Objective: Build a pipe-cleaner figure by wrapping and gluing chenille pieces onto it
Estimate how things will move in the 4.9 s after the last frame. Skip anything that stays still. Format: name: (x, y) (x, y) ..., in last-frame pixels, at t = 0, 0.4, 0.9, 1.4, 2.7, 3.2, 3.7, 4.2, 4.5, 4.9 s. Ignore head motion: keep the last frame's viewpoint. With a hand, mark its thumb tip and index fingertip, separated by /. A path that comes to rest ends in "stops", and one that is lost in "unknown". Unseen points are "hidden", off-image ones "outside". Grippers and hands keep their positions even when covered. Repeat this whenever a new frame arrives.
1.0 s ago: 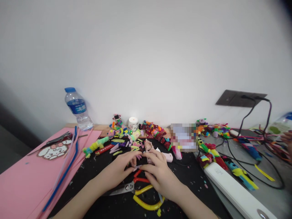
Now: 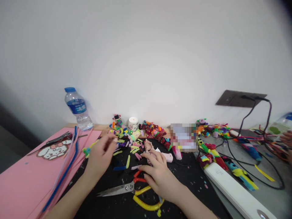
short light-green pipe-cleaner pieces: (128, 161) (128, 159) (135, 150) (141, 155) (139, 153) (139, 151) (139, 151) (139, 152) (137, 150) (136, 150)
left hand: (115, 142)/(118, 143) (127, 161)/(127, 161) (130, 155)/(135, 156) (135, 169)/(146, 160) (133, 165)/(145, 159) (133, 164)/(145, 157) (134, 164)/(144, 157) (134, 163)/(144, 156) (135, 160)/(143, 156) (130, 161)/(141, 155)

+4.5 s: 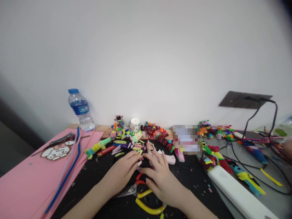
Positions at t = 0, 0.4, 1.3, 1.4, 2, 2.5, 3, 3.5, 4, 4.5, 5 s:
short light-green pipe-cleaner pieces: (140, 152) (139, 151) (143, 158) (147, 165) (147, 169) (146, 164) (147, 165) (148, 169) (152, 173) (151, 168) (151, 168)
left hand: (138, 162)/(146, 157) (132, 162)/(143, 157) (136, 161)/(143, 164) (139, 165)/(143, 169) (144, 167)/(146, 175) (143, 164)/(141, 175) (144, 162)/(142, 172) (145, 168)/(145, 177) (148, 174)/(147, 186) (145, 169)/(148, 175) (145, 169)/(149, 174)
right hand: (150, 178)/(140, 172) (150, 178)/(141, 172) (156, 165)/(149, 159) (154, 167)/(147, 163) (154, 166)/(154, 170) (154, 168)/(154, 173) (155, 167)/(154, 170) (156, 163)/(156, 170) (157, 164)/(155, 170) (159, 162)/(156, 168) (161, 162)/(156, 162)

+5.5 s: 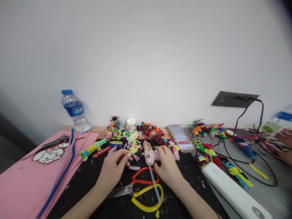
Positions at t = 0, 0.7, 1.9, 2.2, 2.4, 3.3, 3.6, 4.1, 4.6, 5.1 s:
pink hot glue gun: (150, 155) (160, 153) (156, 159) (156, 159) (156, 158) (157, 156) (157, 156) (157, 155) stops
right hand: (158, 161)/(154, 149) (156, 157)/(156, 156) (152, 164)/(157, 167) (151, 162)/(158, 167) (151, 162)/(159, 166) (153, 161)/(157, 164) (153, 161)/(158, 163) (154, 159)/(156, 162) (155, 159)/(154, 157) (155, 158)/(153, 155)

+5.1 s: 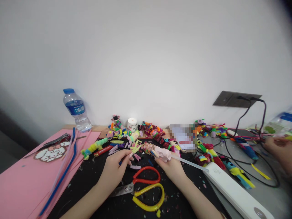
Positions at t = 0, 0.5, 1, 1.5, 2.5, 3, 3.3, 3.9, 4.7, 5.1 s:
pink hot glue gun: (159, 152) (156, 150) (152, 153) (150, 150) stops
short light-green pipe-cleaner pieces: (135, 149) (133, 147) (138, 151) (144, 161) (146, 166) stops
left hand: (131, 155)/(134, 156) (130, 153)/(132, 154) (133, 157)/(135, 158) (139, 165)/(140, 170) (141, 169)/(140, 175) (141, 169)/(140, 175) (140, 169)/(140, 176) (138, 172)/(142, 173) (140, 170)/(144, 170) (140, 171)/(144, 171)
right hand: (157, 157)/(155, 155) (158, 157)/(155, 147) (162, 161)/(155, 147) (156, 163)/(152, 147) (152, 165)/(146, 158) (151, 166)/(147, 162) (150, 166)/(146, 163) (151, 166)/(147, 164) (150, 168)/(146, 165) (149, 168)/(146, 165)

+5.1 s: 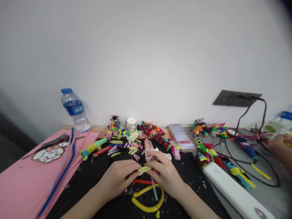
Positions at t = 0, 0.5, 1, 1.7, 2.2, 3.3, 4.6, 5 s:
left hand: (139, 171)/(143, 171) (139, 171)/(143, 172) (138, 171)/(141, 173) (139, 171)/(140, 174) (139, 170)/(139, 175) (137, 169)/(138, 174) (139, 170)/(141, 170) (139, 168)/(141, 170)

